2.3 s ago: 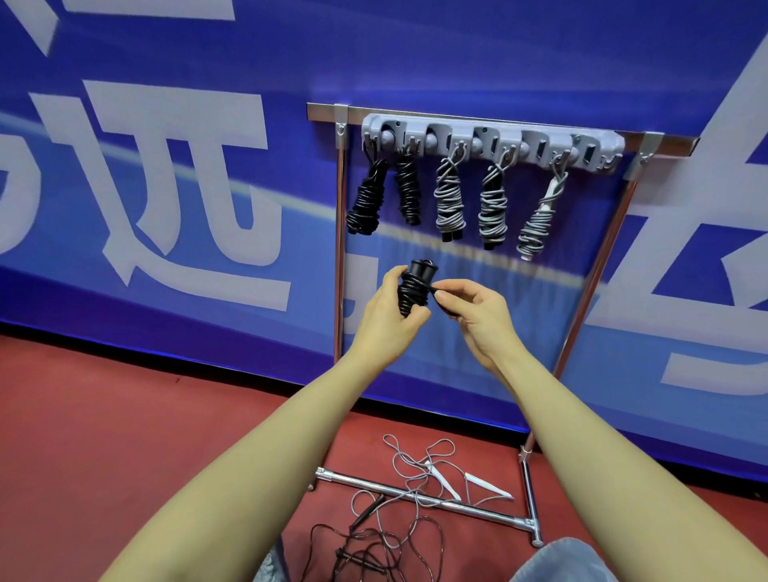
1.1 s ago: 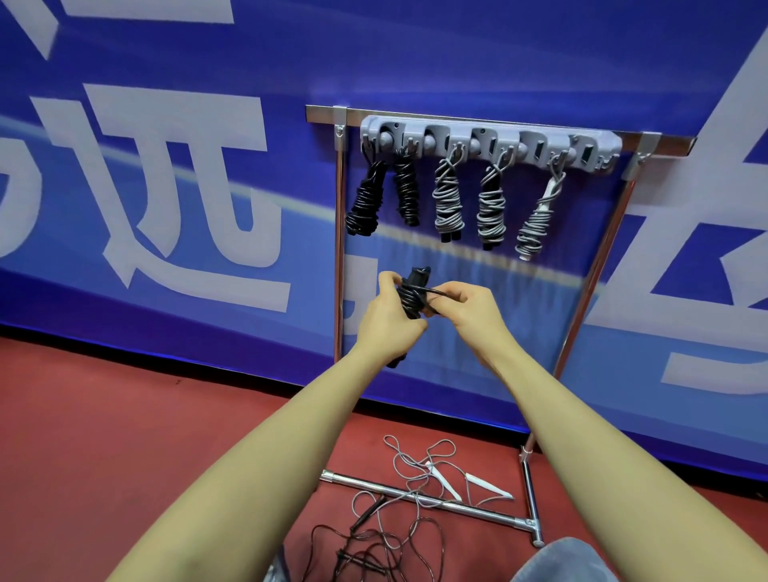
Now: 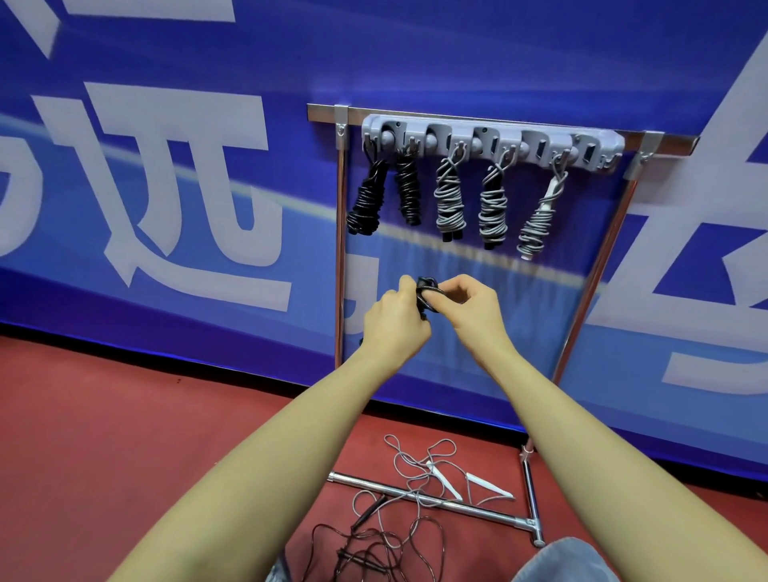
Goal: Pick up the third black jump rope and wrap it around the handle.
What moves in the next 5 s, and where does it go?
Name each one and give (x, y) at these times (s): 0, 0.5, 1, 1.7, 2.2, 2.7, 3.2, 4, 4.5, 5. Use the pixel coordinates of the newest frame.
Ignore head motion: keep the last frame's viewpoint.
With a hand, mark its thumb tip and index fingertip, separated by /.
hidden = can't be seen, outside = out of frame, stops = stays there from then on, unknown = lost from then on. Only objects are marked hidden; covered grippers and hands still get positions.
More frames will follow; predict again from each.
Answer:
black jump rope: (424, 300) (417, 297) (424, 310) (425, 302) (424, 300) (423, 300) (417, 297) (405, 303) (406, 309) (420, 316)
left hand: (414, 308)/(408, 292) (411, 308)/(403, 293) (427, 327)/(425, 307) (419, 317)/(411, 299) (410, 310)/(407, 288) (419, 320)/(412, 296) (433, 283)/(424, 282) (430, 288)/(419, 288) (400, 326)/(391, 304) (423, 339)/(415, 317)
right hand: (425, 294)/(430, 296) (430, 296)/(423, 290) (436, 298)/(438, 303) (434, 300)/(439, 301) (435, 301)/(443, 301) (439, 291)/(444, 293) (434, 290)/(441, 294) (433, 294)/(429, 295) (425, 314)/(436, 312) (441, 285)/(436, 278)

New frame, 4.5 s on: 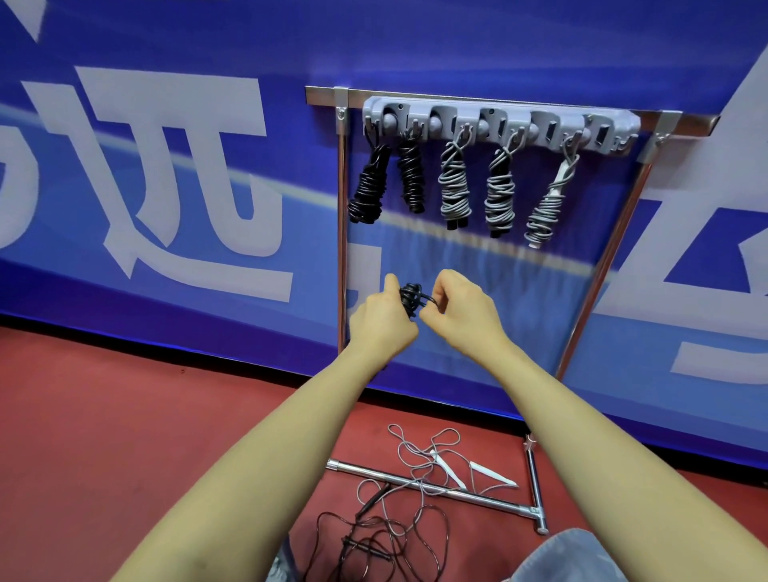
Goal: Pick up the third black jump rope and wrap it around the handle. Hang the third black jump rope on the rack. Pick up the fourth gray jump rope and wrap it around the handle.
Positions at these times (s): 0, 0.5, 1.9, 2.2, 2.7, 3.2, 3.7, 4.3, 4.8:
black jump rope: (409, 300) (424, 307) (492, 314) (567, 273) (627, 207) (591, 220) (595, 209) stops
left hand: (404, 317)/(394, 295) (427, 330)/(418, 308) (505, 252)/(499, 263) (584, 203)/(584, 213) (625, 136)/(627, 142) (601, 156)/(609, 148) (480, 290)/(491, 292) (399, 446)/(403, 449) (406, 488)/(407, 480)
right hand: (429, 305)/(441, 303) (446, 275)/(441, 268) (515, 243)/(505, 251) (590, 193)/(580, 196) (642, 139)/(653, 131) (625, 160)/(631, 151) (519, 298)/(510, 293) (429, 454)/(420, 451) (420, 473)/(419, 473)

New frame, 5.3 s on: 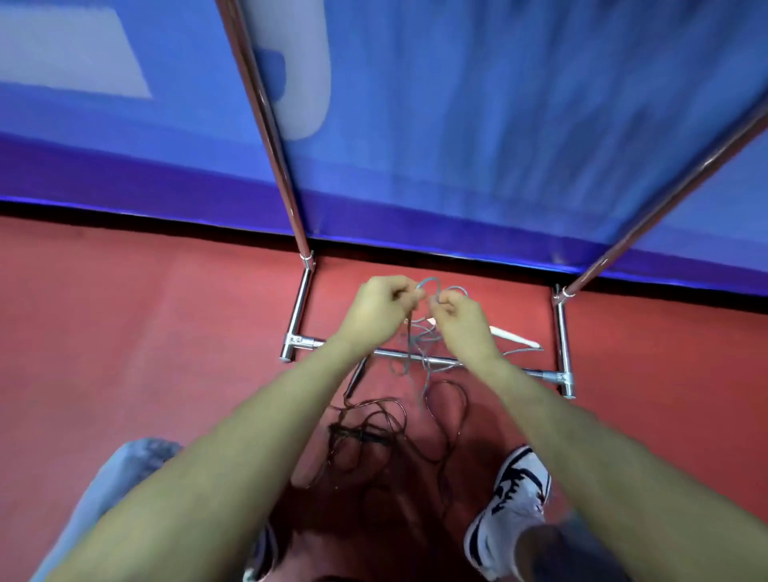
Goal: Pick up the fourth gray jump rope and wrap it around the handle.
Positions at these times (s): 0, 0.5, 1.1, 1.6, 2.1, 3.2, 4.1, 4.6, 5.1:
gray jump rope with white handles: (426, 326) (470, 240) (514, 201) (470, 200) (491, 125) (508, 106) (569, 106) (520, 33) (486, 118)
left hand: (419, 293)/(414, 311) outside unknown
right hand: (430, 301)/(427, 312) (459, 290)/(457, 300) unknown

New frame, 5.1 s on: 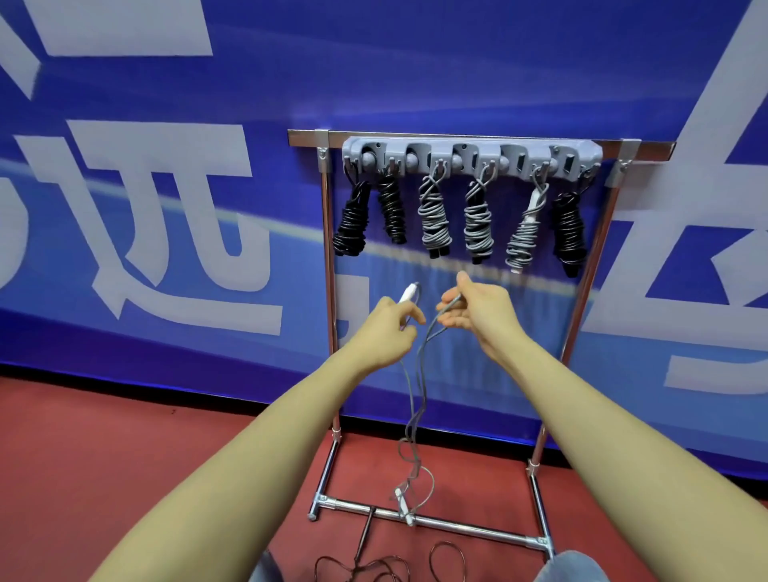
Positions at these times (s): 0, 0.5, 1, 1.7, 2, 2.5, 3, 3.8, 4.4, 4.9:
gray jump rope with white handles: (421, 354) (422, 343) (423, 361) (428, 339) (427, 351) (422, 348) (414, 318) (399, 315) (409, 302) (407, 301)
left hand: (411, 323)/(422, 321) (434, 280)/(431, 297) (427, 335)/(427, 330) (431, 259)/(442, 263) (435, 327)/(436, 329) (433, 273)/(433, 284) (420, 317)/(410, 322) (404, 299)/(391, 298) (402, 291)/(395, 297) (395, 298)/(396, 311)
right hand: (458, 274)/(443, 301) (432, 322)/(427, 318) (465, 258)/(454, 262) (444, 295)/(435, 299) (478, 249)/(470, 250) (416, 330)/(409, 333) (469, 254)/(456, 254) (417, 300)/(415, 307) (420, 280)/(411, 281) (421, 283)/(410, 292)

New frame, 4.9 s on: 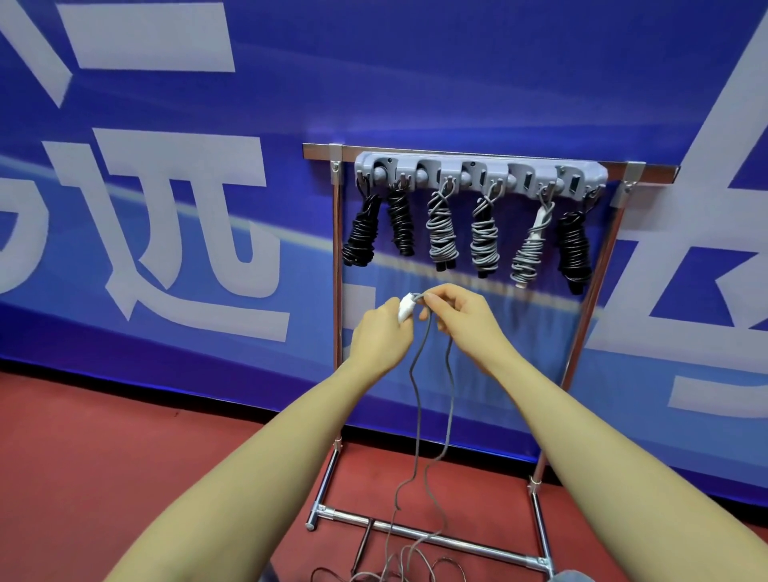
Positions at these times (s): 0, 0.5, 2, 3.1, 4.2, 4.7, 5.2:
gray jump rope with white handles: (414, 312) (420, 307) (431, 330) (419, 332) (442, 351) (418, 298) (426, 344)
left hand: (402, 309)/(402, 322) (419, 276)/(395, 307) (421, 345)/(421, 310) (392, 336)/(384, 329) (394, 357)/(401, 345) (385, 310)/(386, 303) (392, 329)/(395, 324)
right hand: (428, 295)/(418, 304) (423, 302)/(424, 345) (457, 296)/(456, 321) (446, 331)/(443, 345) (443, 333)/(457, 345) (430, 347)/(434, 356) (431, 308)/(433, 307)

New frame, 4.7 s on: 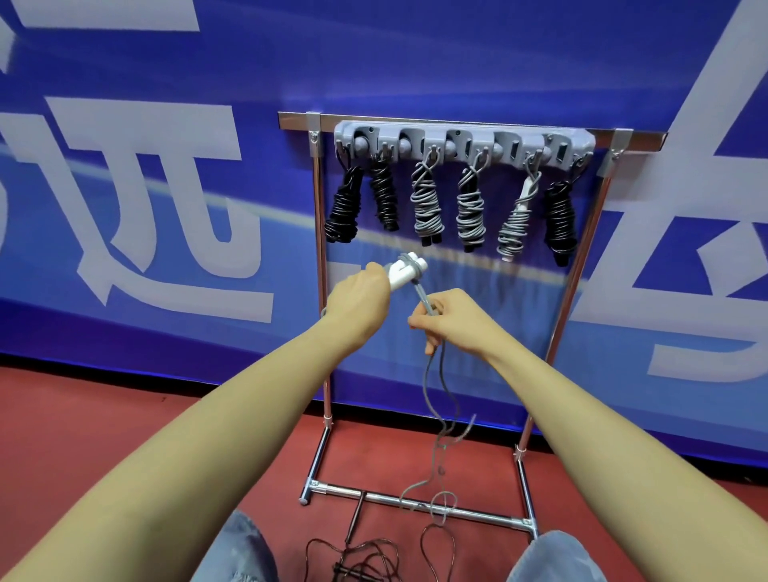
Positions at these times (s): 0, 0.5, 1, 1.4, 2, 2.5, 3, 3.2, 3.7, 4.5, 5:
gray jump rope with white handles: (403, 272) (412, 319) (432, 310) (428, 275) (419, 326) (445, 285) (415, 285) (412, 310) (423, 314) (407, 292) (401, 341)
left hand: (369, 286)/(370, 279) (377, 306)/(380, 300) (392, 287)/(395, 291) (389, 288)/(393, 279) (386, 309)/(389, 302) (413, 294)/(410, 283) (376, 301)/(382, 286) (374, 307)/(382, 298) (386, 295)/(394, 299) (368, 307)/(374, 293) (351, 330)/(368, 323)
right hand: (416, 322)/(420, 331) (417, 283)/(419, 281) (430, 298)/(432, 299) (429, 319)/(432, 332) (424, 288)/(424, 286) (449, 300)/(441, 310) (424, 329)/(430, 336) (432, 298)/(419, 301) (414, 290)/(427, 301) (417, 340)/(423, 346) (407, 308)/(430, 309)

